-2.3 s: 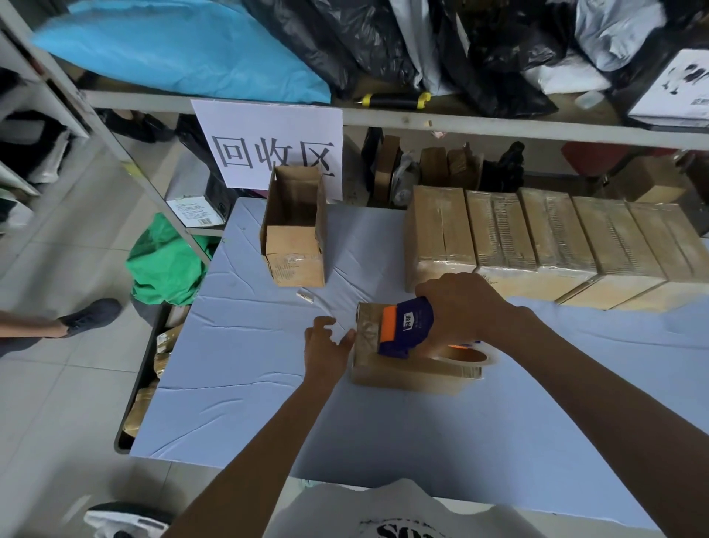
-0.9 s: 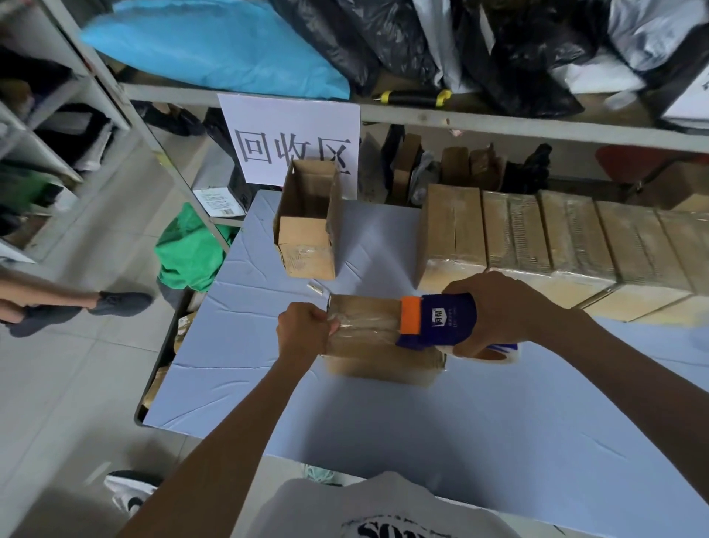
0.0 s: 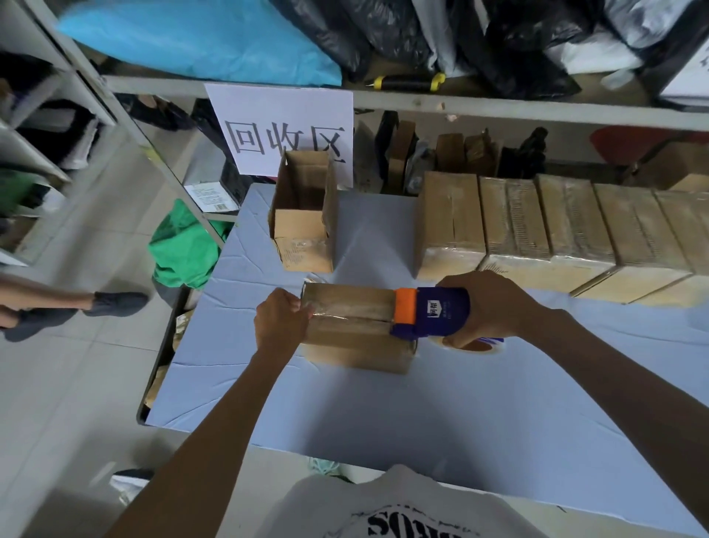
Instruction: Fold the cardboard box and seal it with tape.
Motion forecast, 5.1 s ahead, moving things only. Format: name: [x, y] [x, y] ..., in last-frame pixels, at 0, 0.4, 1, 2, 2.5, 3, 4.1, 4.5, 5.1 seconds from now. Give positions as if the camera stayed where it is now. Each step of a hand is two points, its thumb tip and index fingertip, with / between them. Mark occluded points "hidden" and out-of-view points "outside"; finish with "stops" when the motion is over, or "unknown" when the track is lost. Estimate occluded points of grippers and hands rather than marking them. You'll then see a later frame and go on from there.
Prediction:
orange and blue tape dispenser: [443, 315] [444, 312] [507, 315] [465, 317] [473, 321] [477, 342] stops
left hand: [306, 304]/[293, 301] [375, 321]/[374, 317] [375, 320]/[381, 317] [382, 315]/[382, 311] [381, 320]/[380, 314] [381, 319]/[381, 313] [309, 304]/[297, 313] [321, 309]/[290, 283] [378, 326]/[330, 286]
right hand: [445, 347]/[436, 298] [438, 345]/[431, 294] [494, 348]/[481, 299] [447, 340]/[454, 293] [455, 341]/[465, 305] [414, 301]/[423, 317] [390, 315]/[425, 312] [393, 319]/[419, 323] [393, 318]/[395, 295]

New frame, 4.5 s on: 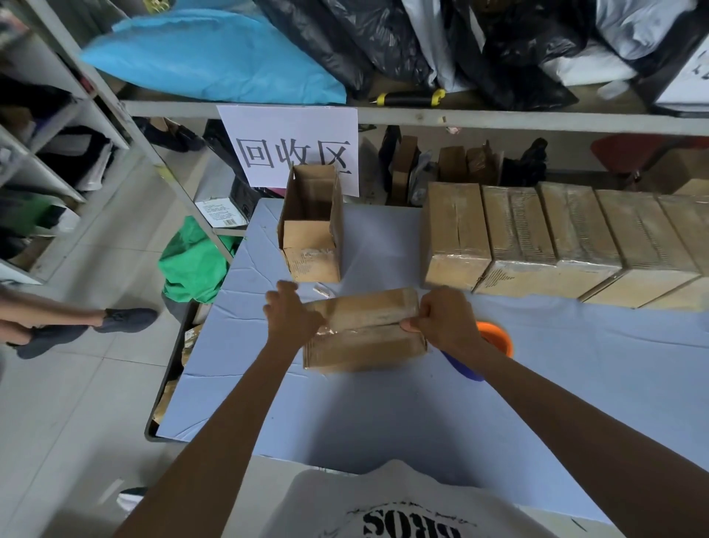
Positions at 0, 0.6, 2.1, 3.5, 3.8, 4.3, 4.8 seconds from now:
taped cardboard box: [364, 329] [368, 338] [349, 363] stops
orange and blue tape dispenser: [483, 348] [483, 348] [455, 287] [480, 298] [474, 301] [468, 304] [466, 310]
left hand: [330, 316]/[299, 292] [386, 332]/[338, 294] [407, 297]/[417, 293] [383, 289]/[386, 291] [383, 294]/[384, 293] [376, 296]/[375, 300] [379, 295]/[361, 261]
right hand: [401, 325]/[427, 328] [401, 324]/[402, 301] [470, 322]/[464, 294] [470, 331]/[474, 292] [463, 331]/[469, 294] [459, 331]/[466, 296] [455, 334]/[463, 298]

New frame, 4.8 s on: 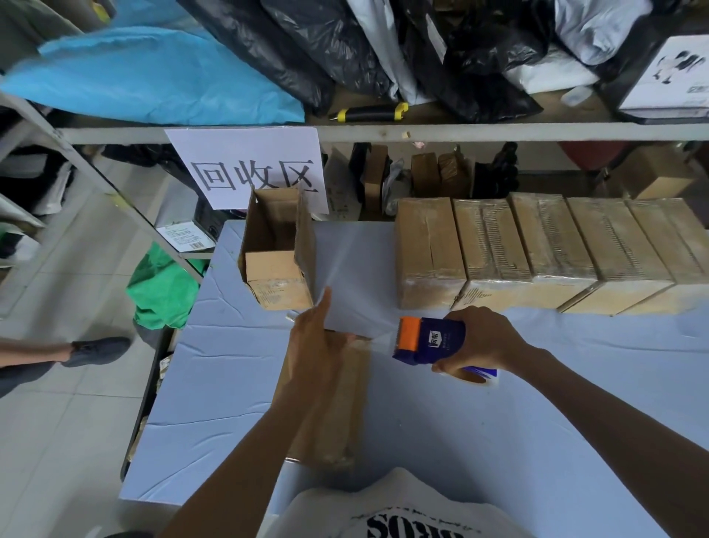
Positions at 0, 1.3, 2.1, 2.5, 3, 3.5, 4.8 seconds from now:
taped cardboard box: [325, 398] [313, 401] [319, 395] [328, 403] [339, 399] [336, 393] [375, 376]
orange and blue tape dispenser: [441, 345] [385, 353] [457, 388] [430, 379] [447, 366] [450, 390] [450, 390]
left hand: [351, 329]/[329, 292] [337, 344]/[297, 317] [373, 368]/[339, 318] [383, 367]/[344, 335] [331, 342]/[306, 313] [336, 331]/[337, 322] [338, 316]/[336, 301]
right hand: [432, 367]/[439, 325] [360, 356]/[397, 319] [436, 395]/[464, 354] [404, 387]/[415, 347] [451, 384]/[452, 346] [384, 343]/[383, 343] [410, 331]/[399, 307]

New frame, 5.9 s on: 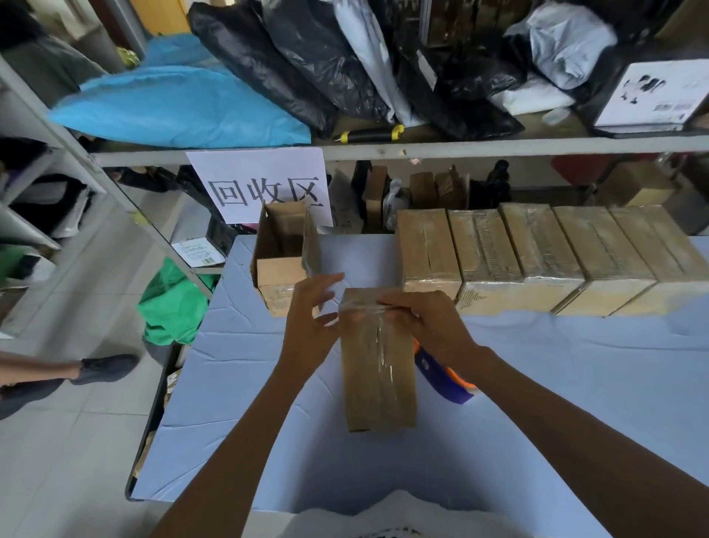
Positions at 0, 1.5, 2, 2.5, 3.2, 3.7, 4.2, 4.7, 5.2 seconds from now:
taped cardboard box: [378, 359] [357, 367] [347, 387] [332, 396] stops
orange and blue tape dispenser: [445, 373] [445, 373] [445, 373] [434, 341] [410, 309] [384, 309] [420, 311] [456, 318] [460, 313]
left hand: [356, 314]/[342, 282] [347, 331]/[318, 295] [384, 361]/[345, 317] [380, 391]/[347, 329] [369, 309]/[371, 305] [355, 304]/[357, 308] [314, 314]/[326, 322] [358, 325]/[351, 335] [364, 322]/[359, 329]
right hand: [392, 307]/[380, 295] [374, 336]/[387, 346] [409, 386]/[407, 375] [438, 374]/[452, 359] [419, 353]/[427, 321] [397, 368]/[405, 307] [441, 372]/[440, 329] [462, 372]/[459, 326] [466, 365]/[464, 319]

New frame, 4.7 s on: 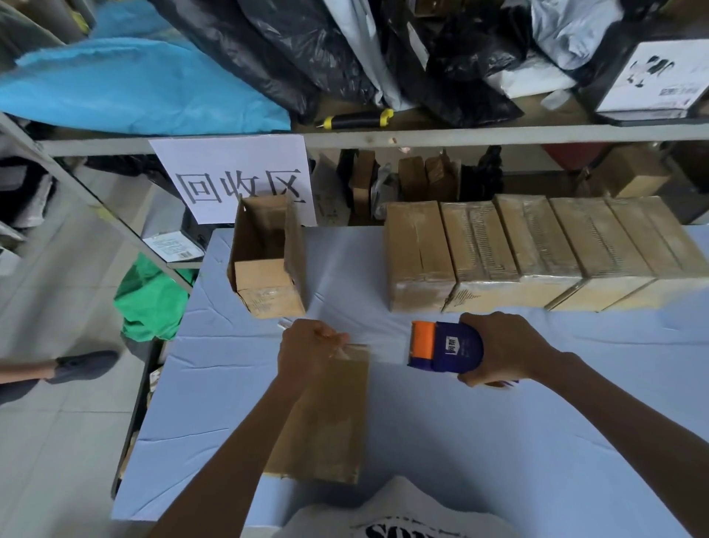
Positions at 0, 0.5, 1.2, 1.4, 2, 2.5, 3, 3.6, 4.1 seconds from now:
taped cardboard box: [321, 413] [321, 413] [325, 413] [323, 416] [358, 417] [317, 413] [314, 411] [314, 412] [329, 410]
orange and blue tape dispenser: [456, 349] [461, 342] [453, 345] [453, 348] [450, 352] [386, 351] [436, 376] [429, 351] [440, 367]
left hand: [346, 334]/[339, 345] [352, 330]/[348, 338] [347, 329]/[332, 317] [358, 342]/[330, 306] [378, 368]/[355, 331] [372, 378]/[320, 325] [364, 377]/[313, 325] [365, 369]/[312, 327] [366, 369]/[307, 331]
right hand: [457, 383]/[453, 333] [461, 375]/[458, 325] [457, 376]/[453, 328] [455, 381]/[451, 331] [442, 377]/[441, 330] [369, 367]/[385, 322] [424, 394]/[429, 344] [406, 372]/[421, 328] [406, 364]/[414, 341]

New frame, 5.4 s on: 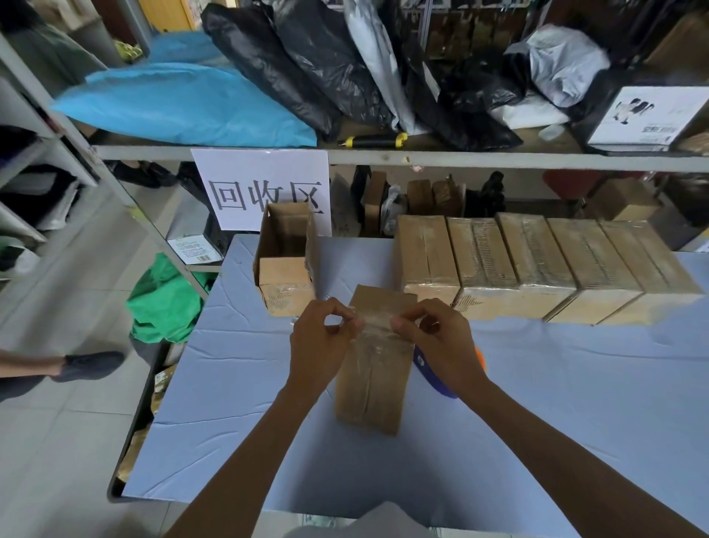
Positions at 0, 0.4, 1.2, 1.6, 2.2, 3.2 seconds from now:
taped cardboard box: [376, 361] [382, 354] [380, 346] [378, 347] [382, 342] [378, 340]
left hand: [360, 313]/[355, 316] [360, 311]/[354, 315] [356, 298]/[345, 291] [355, 296]/[348, 291] [365, 314]/[358, 306] [358, 309]/[346, 285]
right hand: [394, 321]/[401, 323] [409, 308]/[413, 316] [406, 302]/[412, 298] [381, 316]/[383, 309] [396, 313]/[396, 293] [384, 312]/[395, 267]

